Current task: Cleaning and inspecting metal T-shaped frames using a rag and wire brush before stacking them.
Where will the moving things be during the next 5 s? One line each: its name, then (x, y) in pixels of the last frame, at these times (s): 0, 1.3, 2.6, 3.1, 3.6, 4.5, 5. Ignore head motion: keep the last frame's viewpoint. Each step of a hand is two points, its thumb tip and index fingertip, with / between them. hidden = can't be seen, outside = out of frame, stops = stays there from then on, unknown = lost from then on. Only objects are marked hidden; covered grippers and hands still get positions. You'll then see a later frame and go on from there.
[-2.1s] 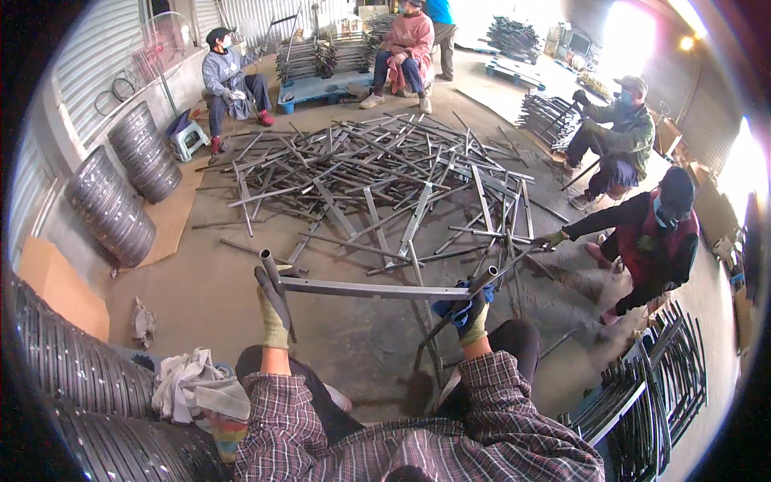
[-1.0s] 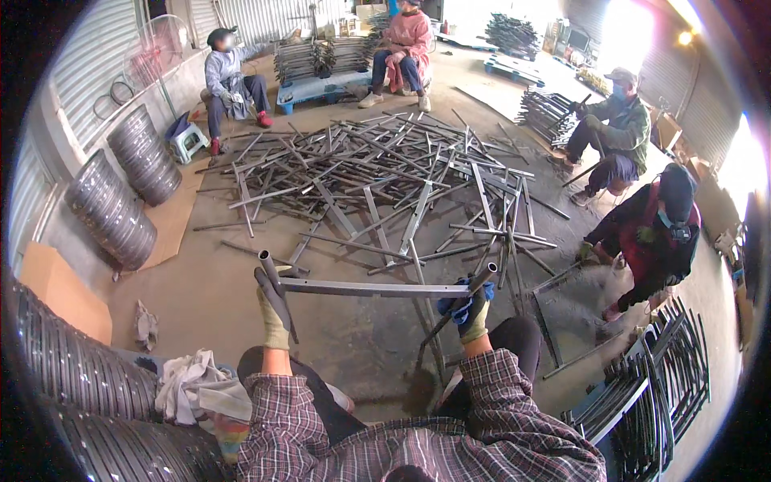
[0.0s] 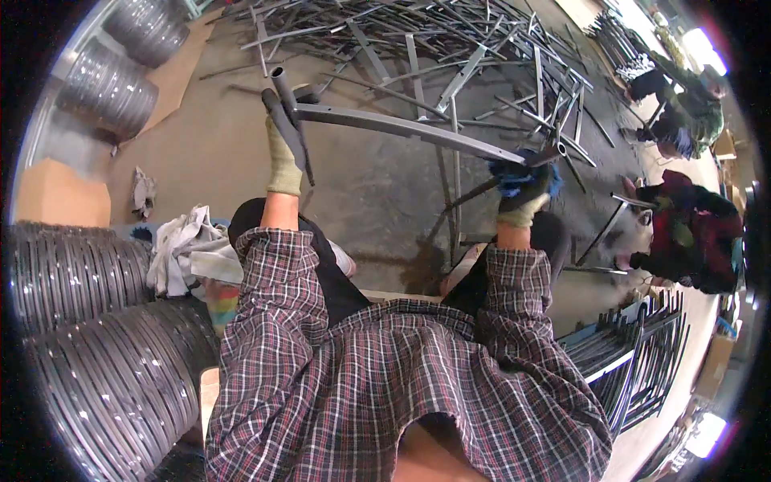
H-shaped metal tube frame: (412, 129) (395, 164) (384, 159) (385, 166) (385, 160) (393, 157) (389, 168)
blue rag: (520, 178) (329, 145) (434, 169) (435, 173) (410, 164) (448, 164) (390, 174)
left hand: (264, 92)/(299, 83) (255, 111)/(271, 97) (242, 108)/(252, 95) (236, 115)/(245, 103) (254, 108)/(270, 98) (262, 106)/(288, 98) (258, 112)/(282, 104)
right hand: (552, 160)/(532, 159) (286, 161)/(288, 151) (422, 176)/(421, 156) (419, 181)/(417, 161) (398, 168)/(403, 154) (428, 175)/(431, 157) (381, 175)/(378, 148)

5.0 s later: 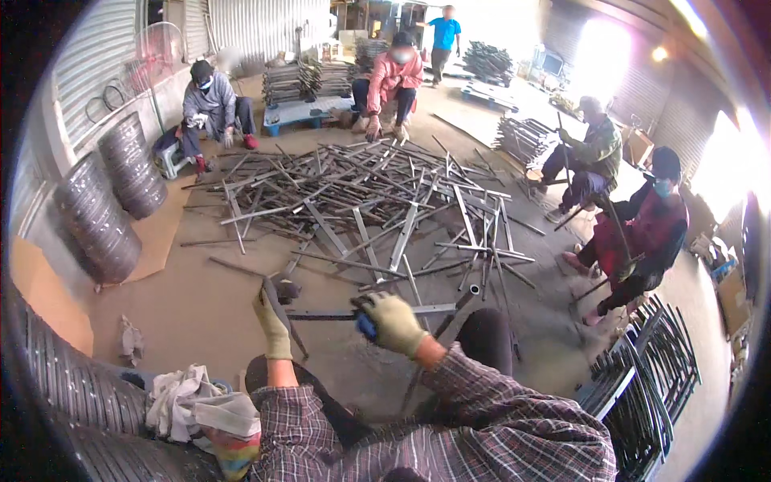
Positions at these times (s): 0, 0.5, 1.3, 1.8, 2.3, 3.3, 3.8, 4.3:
H-shaped metal tube frame: (367, 315) (365, 299) (365, 306) (381, 298) (377, 319) (327, 298) (352, 318) (369, 308)
blue rag: (367, 323) (318, 326) (391, 373) (391, 373) (413, 384) (438, 324) stops
steel wool scrubber: (498, 377) (498, 377) (498, 377) (498, 377) (498, 377) (498, 377) (490, 344) (472, 281)
left hand: (264, 279)/(279, 274) (271, 262)/(287, 261) (262, 267)/(283, 272) (260, 268)/(278, 267) (241, 267)/(260, 267) (235, 253)/(248, 259) (226, 269)/(246, 275) (250, 281)/(264, 285)
right hand: (363, 321)/(356, 302) (311, 313)/(312, 321) (339, 378)/(329, 383) (410, 386)/(411, 373) (408, 372)/(412, 370) (514, 397)/(518, 395) (471, 355)/(476, 354) (490, 274)/(485, 258)

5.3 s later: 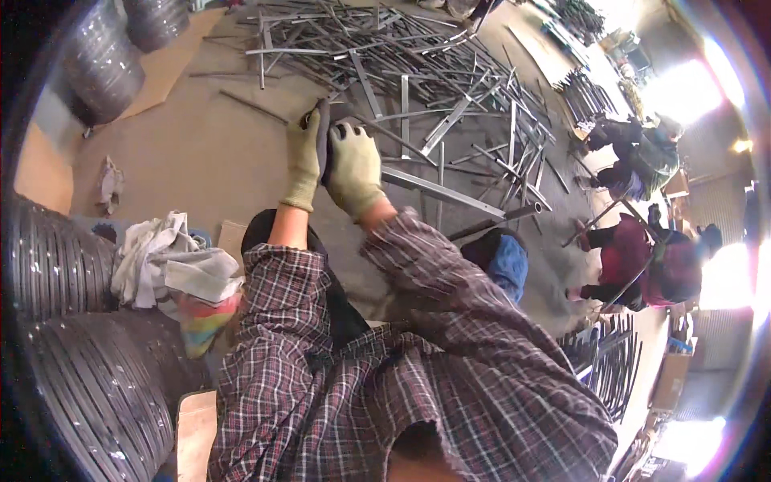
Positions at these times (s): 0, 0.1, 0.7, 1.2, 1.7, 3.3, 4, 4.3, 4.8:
H-shaped metal tube frame: (416, 183) (403, 189) (404, 190) (396, 192) (400, 195) (401, 160) (400, 144) (404, 144) (389, 144)
steel wool scrubber: (341, 135) (374, 180) (451, 206) (407, 194) (401, 191) (360, 158) (407, 127) (343, 149) (389, 127)
left hand: (306, 113)/(311, 111) (296, 121)/(302, 125) (288, 120)/(296, 118) (298, 123)/(307, 125) (301, 125)/(310, 133) (317, 117)/(331, 139) (322, 107)/(331, 133) (302, 115)/(309, 143) (293, 119)/(303, 147)
right hand: (339, 160)/(342, 150) (383, 175)/(389, 168) (435, 200)/(443, 189) (408, 187)/(413, 180) (400, 181)/(396, 178) (362, 171)/(366, 158) (398, 136)/(408, 122) (333, 173)/(338, 152) (388, 134)/(387, 125)

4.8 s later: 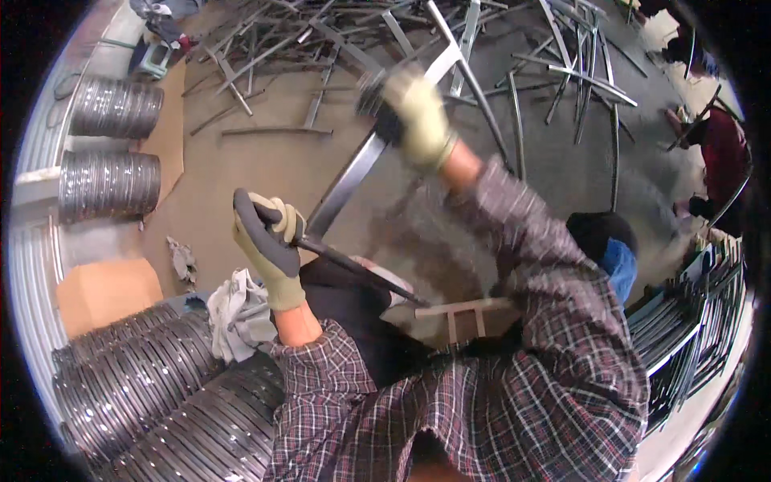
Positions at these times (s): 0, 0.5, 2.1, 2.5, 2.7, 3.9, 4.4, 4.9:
H-shaped metal tube frame: (376, 142) (396, 122) (363, 368) (560, 425) (562, 422) (569, 288) (586, 258) (500, 241)
steel wool scrubber: (381, 102) (435, 72) (259, 305) (611, 140) (623, 111) (596, 158) (624, 211) (599, 283)
left hand: (237, 195)/(267, 215) (247, 178)/(276, 204) unknown
right hand: (392, 105)/(382, 96) (431, 62)/(440, 46) (238, 321)/(178, 311) (531, 153)/(534, 114) (601, 118)/(619, 100) (572, 166)/(568, 129) (633, 220)/(646, 183) (617, 273)/(599, 270)

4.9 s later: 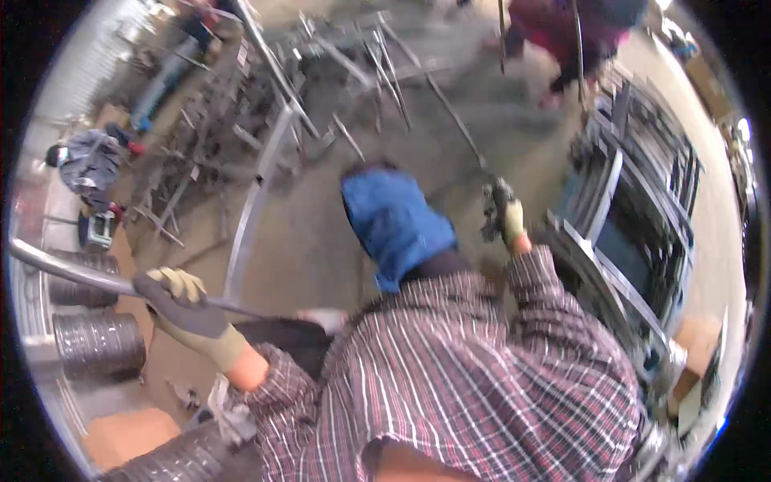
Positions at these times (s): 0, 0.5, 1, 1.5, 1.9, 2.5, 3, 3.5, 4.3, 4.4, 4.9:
H-shaped metal tube frame: (255, 193) (277, 218) (273, 170) (283, 149) (318, 199) (325, 239) (312, 242) (325, 220) (304, 192) (307, 192) (325, 142)
blue rag: (393, 223) (393, 223) (308, 260) (295, 239) (332, 184) (382, 169) (379, 169) (348, 187) (304, 215) (308, 215) (339, 148)
left hand: (141, 278)/(164, 281) (180, 251)/(189, 232) (179, 247)/(207, 250) (192, 263)/(226, 265) (206, 301)/(230, 296) (206, 342)/(232, 339) (179, 336)/(209, 335) (269, 277)/(271, 284) (268, 276)/(282, 276) (268, 283)/(278, 273) (326, 226)/(304, 212)
right hand: (501, 187)/(488, 198) (467, 204)/(462, 189) (308, 243)/(307, 233) (285, 242)/(285, 226) (330, 145)/(317, 150) (378, 138)/(361, 136) (384, 131)/(363, 114) (330, 153)/(318, 151) (301, 188)/(296, 194) (308, 192)/(302, 194) (348, 127)/(330, 127)

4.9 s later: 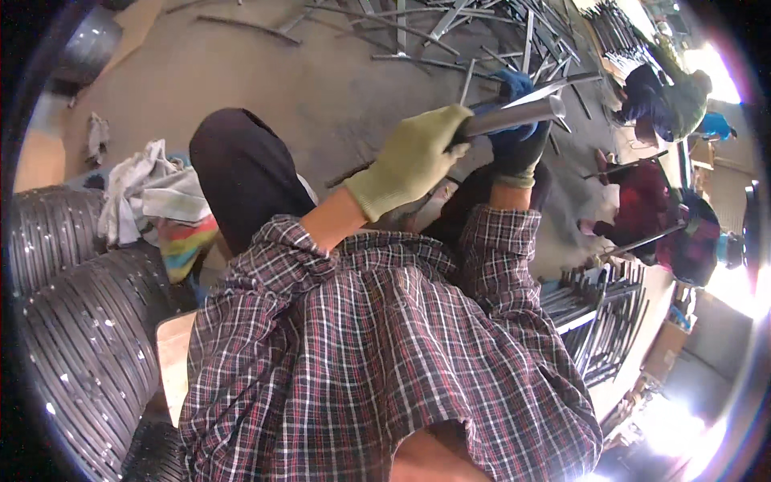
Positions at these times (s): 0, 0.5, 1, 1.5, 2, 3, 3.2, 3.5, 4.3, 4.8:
H-shaped metal tube frame: (530, 96) (544, 110) (530, 97) (492, 52) (434, 63) (409, 74) (417, 76) (413, 76) (365, 5) outside
blue rag: (512, 102) (506, 128) (465, 120) (571, 124) (514, 83) (515, 78) (529, 89) (499, 72) (534, 111) (568, 149)
left hand: (463, 144)/(470, 115) (521, 165)/(522, 141) (505, 157)/(506, 132) (381, 83)/(384, 55) (300, 65)/(290, 70) (411, 86)/(405, 78) (407, 85)/(397, 77) (416, 83)/(401, 71) (380, 7)/(368, 22) outside
right hand: (540, 105)/(520, 82) (519, 138)/(507, 131) (497, 184)/(485, 178) (592, 120)/(589, 118) (526, 71)/(531, 68) (534, 59)/(525, 53) (546, 61)/(527, 61) (523, 59)/(527, 54) (566, 114)/(557, 101) (600, 169)/(591, 133)

